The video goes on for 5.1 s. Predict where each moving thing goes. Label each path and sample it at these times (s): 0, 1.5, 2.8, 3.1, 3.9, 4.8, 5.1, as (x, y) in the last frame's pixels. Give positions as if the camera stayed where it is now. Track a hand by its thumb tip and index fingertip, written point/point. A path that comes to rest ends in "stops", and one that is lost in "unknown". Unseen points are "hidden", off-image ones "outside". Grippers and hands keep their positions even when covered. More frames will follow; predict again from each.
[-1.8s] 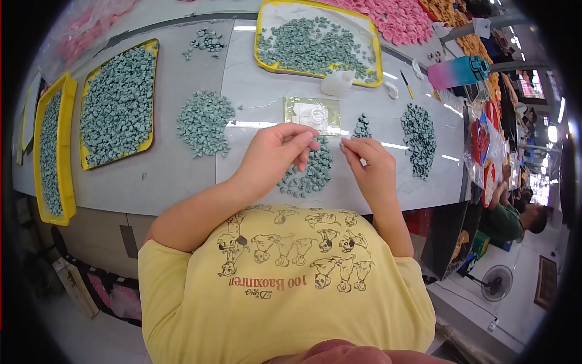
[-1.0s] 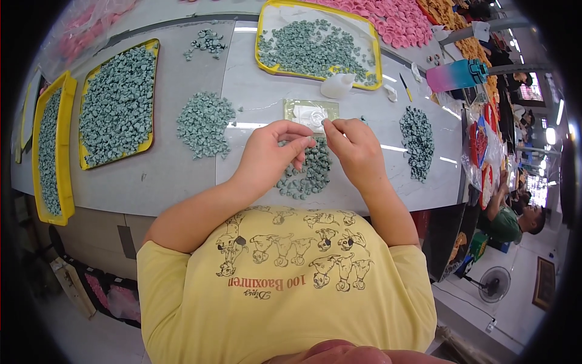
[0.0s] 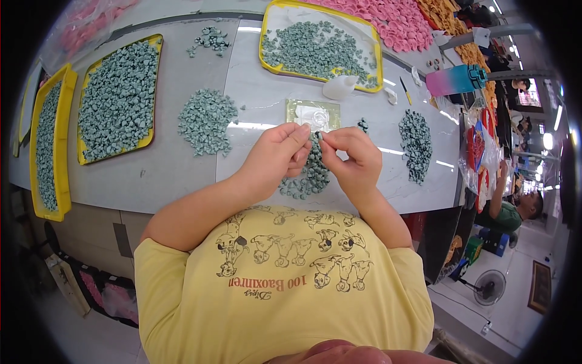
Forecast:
small teal plastic piece: hidden hidden (322, 141) (324, 146) (324, 119) (341, 129) (331, 136)
left hand: (306, 125)/(306, 145) (307, 138)/(315, 142) (316, 133)/(319, 149) (318, 142)/(317, 154) (300, 138)/(311, 140) (315, 132)/(319, 128) (309, 126)/(310, 138)
right hand: (323, 144)/(325, 137) (367, 118)/(367, 113) (326, 150)/(327, 144) (328, 155)/(328, 148) (330, 131)/(329, 121) (349, 131)/(346, 133) (335, 144)/(338, 139)

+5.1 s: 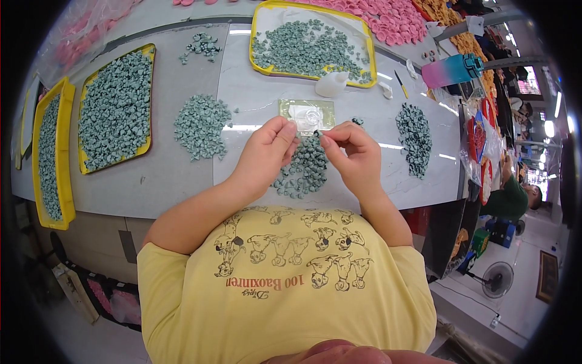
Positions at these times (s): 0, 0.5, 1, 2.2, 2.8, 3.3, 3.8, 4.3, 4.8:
small teal plastic piece: (317, 134) (305, 136) (300, 143) hidden hidden hidden hidden hidden hidden
small teal plastic piece: hidden hidden hidden hidden (316, 141) (313, 142) (303, 132) (312, 117) (304, 114)
left hand: (294, 126)/(296, 138) (295, 124)/(289, 148) (294, 128)/(294, 150) (294, 126)/(302, 130) (308, 141)/(315, 153) (307, 143)/(311, 149) (298, 136)/(303, 144) (289, 128)/(300, 129) (282, 122)/(290, 118)
right hand: (322, 142)/(324, 137) (312, 151)/(314, 142) (303, 154)/(306, 149) (355, 124)/(356, 116) (326, 147)/(327, 139) (316, 147)/(317, 139) (312, 146)/(308, 134) (323, 131)/(318, 120) (318, 130)/(310, 117)

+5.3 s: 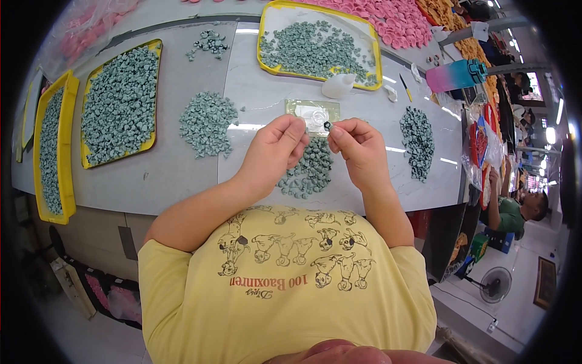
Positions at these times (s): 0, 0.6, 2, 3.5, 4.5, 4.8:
small teal plastic piece: (327, 126) (317, 132) hidden hidden hidden hidden
small teal plastic piece: hidden hidden (335, 148) (340, 126) (333, 135) (331, 140)
left hand: (302, 124)/(305, 139) (305, 125)/(310, 147) (328, 142)/(325, 160) (324, 149)/(328, 145) (315, 128)/(315, 149) (317, 129)/(310, 154)
right hand: (334, 131)/(332, 129) (326, 142)/(326, 133) (346, 155)/(345, 147) (346, 143)/(346, 131) (339, 140)/(340, 142) (336, 148)/(340, 143)

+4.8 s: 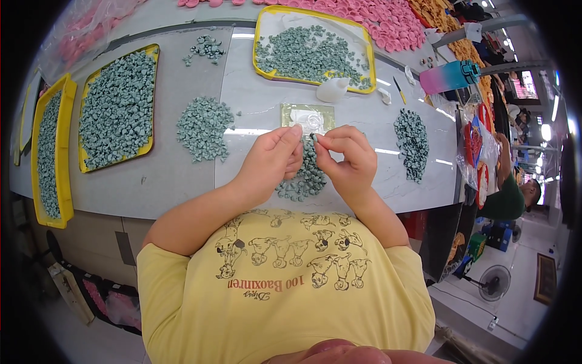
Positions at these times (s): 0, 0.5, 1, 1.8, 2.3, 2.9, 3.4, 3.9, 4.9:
small teal plastic piece: hidden hidden hidden hidden (311, 138) (330, 138) (323, 121) (330, 124) (370, 135)
left hand: (299, 127)/(293, 150) (299, 131)/(299, 149) (312, 143)/(306, 160) (308, 145)/(315, 143) (307, 142)/(312, 148) (313, 156)/(315, 148) (299, 131)/(301, 122) (295, 113)/(293, 105) (342, 127)/(346, 135)
right hand: (318, 144)/(321, 139) (308, 151)/(313, 147) (344, 131)/(340, 122) (339, 137)/(333, 126) (322, 149)/(319, 138) (336, 149)/(337, 141) (335, 139)/(330, 127) (336, 132)/(337, 127) (376, 144)/(374, 139)

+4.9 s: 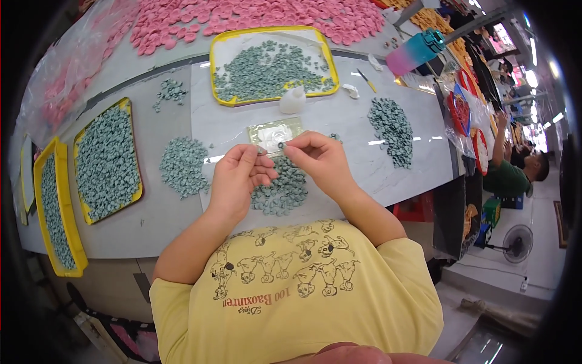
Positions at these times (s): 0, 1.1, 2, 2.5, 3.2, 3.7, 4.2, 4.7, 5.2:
small teal plastic piece: (281, 146) (240, 169) hidden hidden hidden hidden hidden hidden hidden
handful of teal plastic pieces: hidden hidden hidden hidden hidden (283, 170) (252, 191) (196, 234) (189, 253)
left hand: (251, 147)/(261, 152) (232, 162)/(235, 180) (260, 160)/(262, 177) (256, 163)/(260, 178) (316, 195)/(303, 201) (303, 210)/(292, 182) (285, 207)/(271, 166) (244, 234)/(241, 215) (217, 253)/(212, 257)
right hand: (288, 152)/(287, 148) (251, 181)/(245, 173) (440, 309)/(432, 298) (444, 305)/(426, 305) (484, 298)/(474, 305) (502, 265)/(498, 269) (504, 275)/(495, 276) (480, 271)/(471, 274) (448, 292)/(443, 294)

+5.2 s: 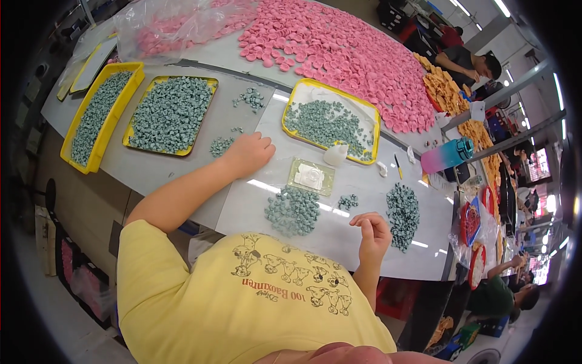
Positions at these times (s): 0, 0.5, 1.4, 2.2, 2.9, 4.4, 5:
handful of teal plastic pieces: (253, 148) (214, 124) (302, 146) (313, 155) (324, 160) (265, 129) (271, 134)
bunch of dark teal plastic pieces: (402, 238) (402, 238) (402, 238) (410, 210) (393, 196) (355, 162) (352, 162)
left hand: (266, 154)/(264, 152) (231, 117)/(223, 123) (310, 134)/(309, 138) (320, 143)/(320, 148) (331, 150)/(333, 154) (280, 131)/(271, 129) (276, 128)/(267, 128)
right hand: (365, 221)/(361, 222) (347, 225)/(344, 226) (361, 193)/(364, 186) (418, 199)/(429, 198) (388, 199)/(402, 193) (337, 164)/(338, 160) (340, 161)/(337, 156)

